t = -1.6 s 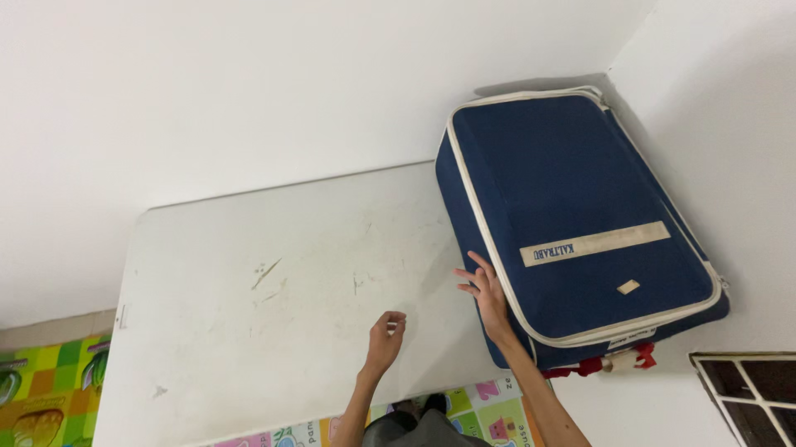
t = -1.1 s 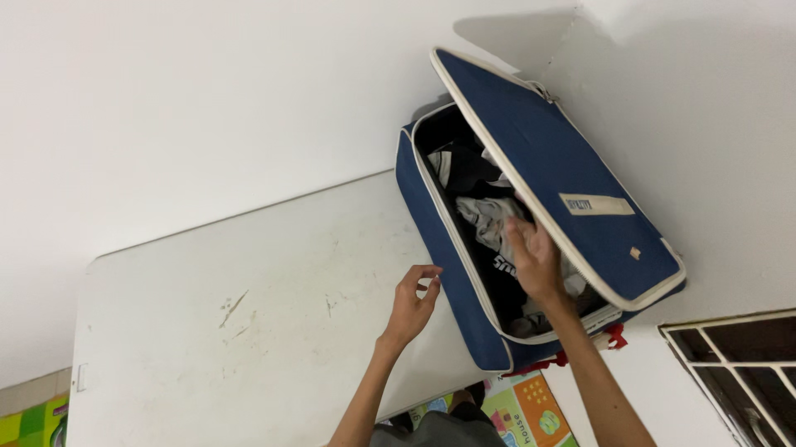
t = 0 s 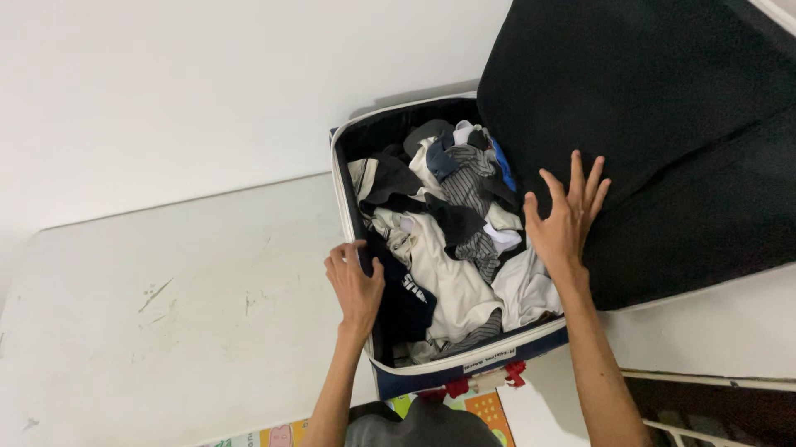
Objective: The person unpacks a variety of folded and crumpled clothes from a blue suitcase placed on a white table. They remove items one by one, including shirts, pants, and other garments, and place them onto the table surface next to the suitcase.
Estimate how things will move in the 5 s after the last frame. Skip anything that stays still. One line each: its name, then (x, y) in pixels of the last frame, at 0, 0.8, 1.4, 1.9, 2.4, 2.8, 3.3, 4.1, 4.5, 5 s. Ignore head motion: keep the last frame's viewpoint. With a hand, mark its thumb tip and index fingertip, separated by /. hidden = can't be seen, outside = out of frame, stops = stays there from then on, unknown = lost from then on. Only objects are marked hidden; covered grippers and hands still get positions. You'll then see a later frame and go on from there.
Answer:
black garment: (420, 201) (420, 201) (420, 201) (424, 205) (420, 200) (408, 185) (395, 211) (358, 243) (339, 233) (344, 241)
left hand: (375, 260)/(361, 242) (359, 251)/(354, 250) (367, 256)/(347, 266) (367, 257)/(353, 259) (403, 279)/(401, 260) (403, 274)/(394, 251) (370, 268)/(377, 261) (316, 304)/(296, 277) (333, 291)/(323, 262) (303, 319)/(295, 307)
right hand: (530, 197)/(542, 175) (536, 220)/(543, 198) (504, 214)/(521, 193) (454, 229)/(459, 218) (430, 244)/(435, 238) (413, 230)/(415, 223) (405, 234)/(393, 230) (366, 245)/(376, 206) (361, 251)/(356, 238) (366, 188)/(376, 176)

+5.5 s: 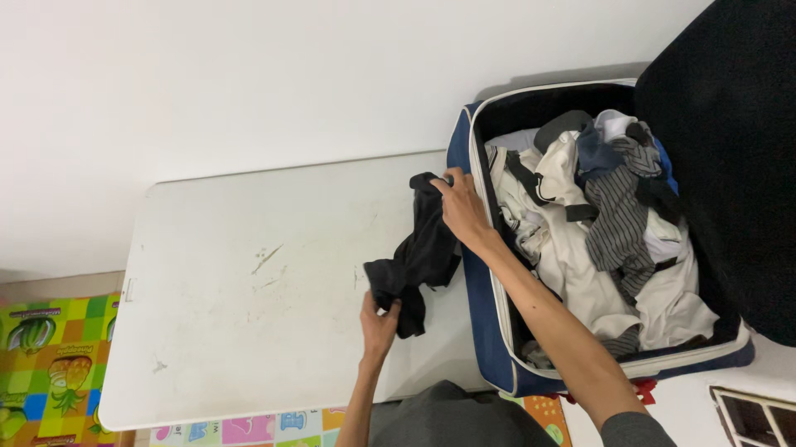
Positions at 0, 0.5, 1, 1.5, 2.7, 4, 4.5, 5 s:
black garment: (420, 255) (428, 254) (440, 245) (431, 223) stops
white polo shirt with dark collar and cuffs: (570, 255) (570, 255) (570, 255) (573, 259) (523, 222) (475, 251) (474, 251) (488, 226)
left hand: (401, 301)/(388, 284) (407, 283)/(392, 281) (465, 311)/(443, 275) (489, 262)/(487, 254) (488, 264)/(483, 248) (417, 311)/(403, 306) (402, 314)/(399, 312) (485, 296)/(464, 259)
right hand: (446, 199)/(436, 184) (450, 250)/(447, 247) (488, 215)/(482, 206) (567, 234)/(571, 237) (542, 208)/(542, 217) (546, 180)/(545, 188) (540, 198)/(545, 186) (506, 184)/(506, 165)

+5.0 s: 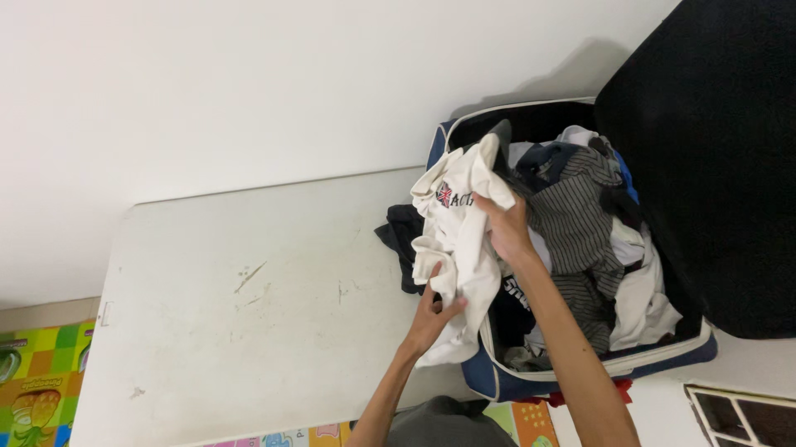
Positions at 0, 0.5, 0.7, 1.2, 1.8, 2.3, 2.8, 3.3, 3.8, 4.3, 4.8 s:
black garment: (402, 242) (402, 242) (402, 242) (402, 242) (402, 242) (429, 326) (422, 283) (439, 274) stops
white polo shirt with dark collar and cuffs: (460, 236) (381, 223) (398, 242) (399, 264) (395, 259) (391, 247) (383, 214) (386, 211) (393, 216) (414, 217) (414, 217)
pale lavender polo shirt: (540, 255) (540, 255) (540, 255) (540, 255) (540, 255) (540, 255) (540, 255) (540, 255) (540, 255) (528, 263) (560, 260)
left hand: (461, 304)/(440, 270) (385, 275)/(378, 266) (413, 287)/(415, 281) (385, 340)/(389, 326) (414, 327)/(396, 305) (408, 314)/(390, 283) (376, 270)/(372, 277) (415, 287)/(411, 305) (402, 276)/(373, 258) (425, 283)/(410, 274) (514, 267)/(513, 261)
right hand: (476, 196)/(476, 179) (406, 175)/(413, 159) (419, 198)/(423, 165) (431, 250)/(424, 223) (422, 305)/(431, 271) (414, 287)/(429, 249) (405, 243)/(427, 206) (405, 224)/(417, 207) (523, 237)/(525, 228) (526, 246)/(530, 245) (570, 230)/(567, 228)

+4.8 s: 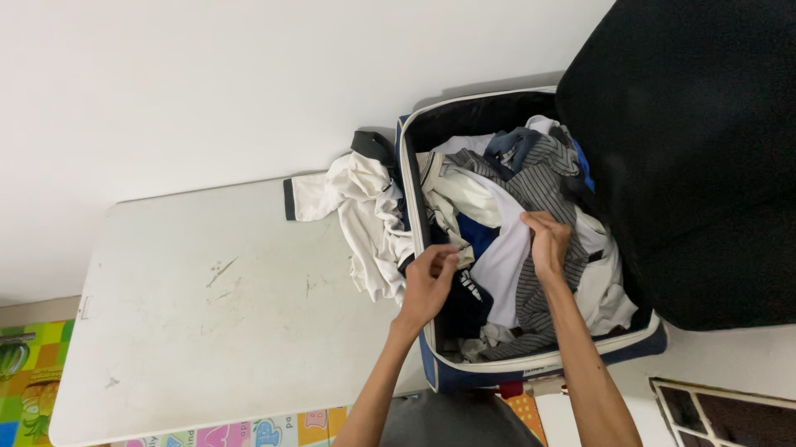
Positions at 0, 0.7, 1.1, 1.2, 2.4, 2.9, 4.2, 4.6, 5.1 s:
pale lavender polo shirt: (504, 248) (482, 242) (470, 254) (464, 252) (401, 238) (409, 263) (434, 195) (401, 206) (371, 240)
gray striped shirt: (541, 199) (541, 199) (541, 199) (541, 199) (529, 240) (534, 252) (522, 247) stops
left hand: (452, 256)/(455, 250) (443, 211)/(445, 221) (432, 208)/(446, 218) (441, 212)/(448, 208) (335, 217)/(346, 207) (346, 300)/(352, 285) (403, 219)/(396, 214) (366, 227)/(360, 224) (335, 274)/(335, 271)
right hand: (524, 218)/(523, 216) (504, 232)/(507, 220) (490, 225)/(499, 213) (483, 238)/(485, 220) (467, 210)/(471, 205) (490, 210)/(511, 197) (474, 165)/(482, 153) (433, 173)/(435, 152) (417, 222)/(439, 187)

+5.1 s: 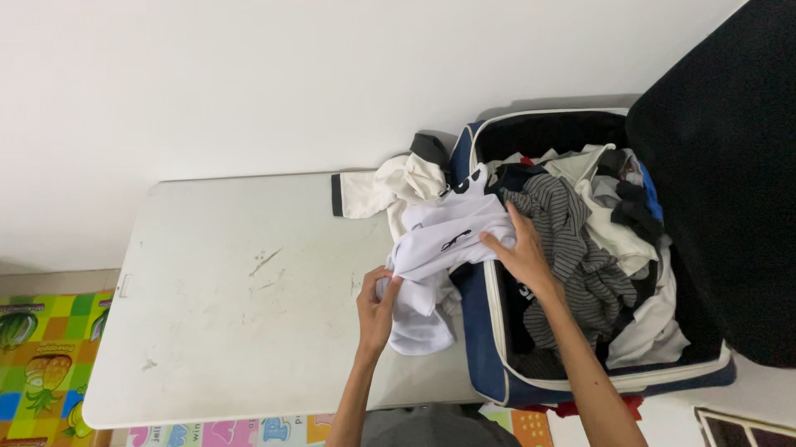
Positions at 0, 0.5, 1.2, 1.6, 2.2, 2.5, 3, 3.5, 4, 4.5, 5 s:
pale lavender polo shirt: (442, 248) (414, 255) (399, 244) (419, 219) (426, 224) (429, 230) (433, 234) (498, 233) stops
pale greenish-white shirt: (603, 211) (603, 211) (603, 211) (603, 211) (603, 211) (603, 211) (603, 211) (603, 211) (611, 219) (616, 210) (580, 205)
left hand: (396, 279)/(394, 275) (382, 273)/(383, 270) (412, 273)/(411, 266) (428, 287)/(408, 242) (417, 296)/(398, 268) (412, 314)/(397, 282) (415, 306)/(404, 287) (458, 286)/(460, 277) (574, 262)/(572, 254) (562, 264)/(558, 250) (563, 252)/(557, 226)
right hand: (482, 234)/(506, 201) (481, 219)/(486, 205) (431, 225)/(435, 217) (440, 175)/(459, 149) (437, 241)/(463, 220) (433, 289)/(452, 258) (433, 269)/(449, 249) (540, 251)/(538, 237) (617, 248)/(630, 231) (628, 218)/(627, 212) (585, 212)/(577, 201)

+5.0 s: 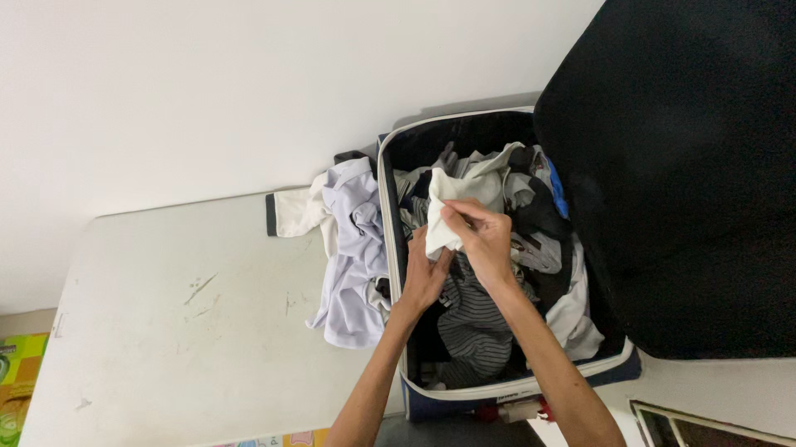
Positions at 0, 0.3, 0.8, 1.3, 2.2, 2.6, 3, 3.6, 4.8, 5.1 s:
pale greenish-white shirt: (460, 205) (443, 227) (392, 226) (415, 238) (429, 261) (429, 264) (439, 242) (325, 283) (294, 321) (298, 313)
left hand: (451, 252)/(443, 227) (411, 251)/(415, 244) (312, 237)/(322, 229) (384, 254)/(381, 245) (376, 279)/(365, 245) (403, 312)/(370, 269) (375, 282)/(357, 250) (231, 289)/(221, 271) (225, 345)/(262, 347) (235, 311)/(260, 303)
right hand: (446, 214)/(442, 203) (484, 226)/(481, 210) (460, 240)/(470, 222) (463, 229)/(464, 218) (465, 215)/(458, 189) (478, 227)/(467, 201) (505, 196)/(500, 171) (326, 254)/(332, 223) (319, 321)/(309, 294) (310, 321)/(325, 316)

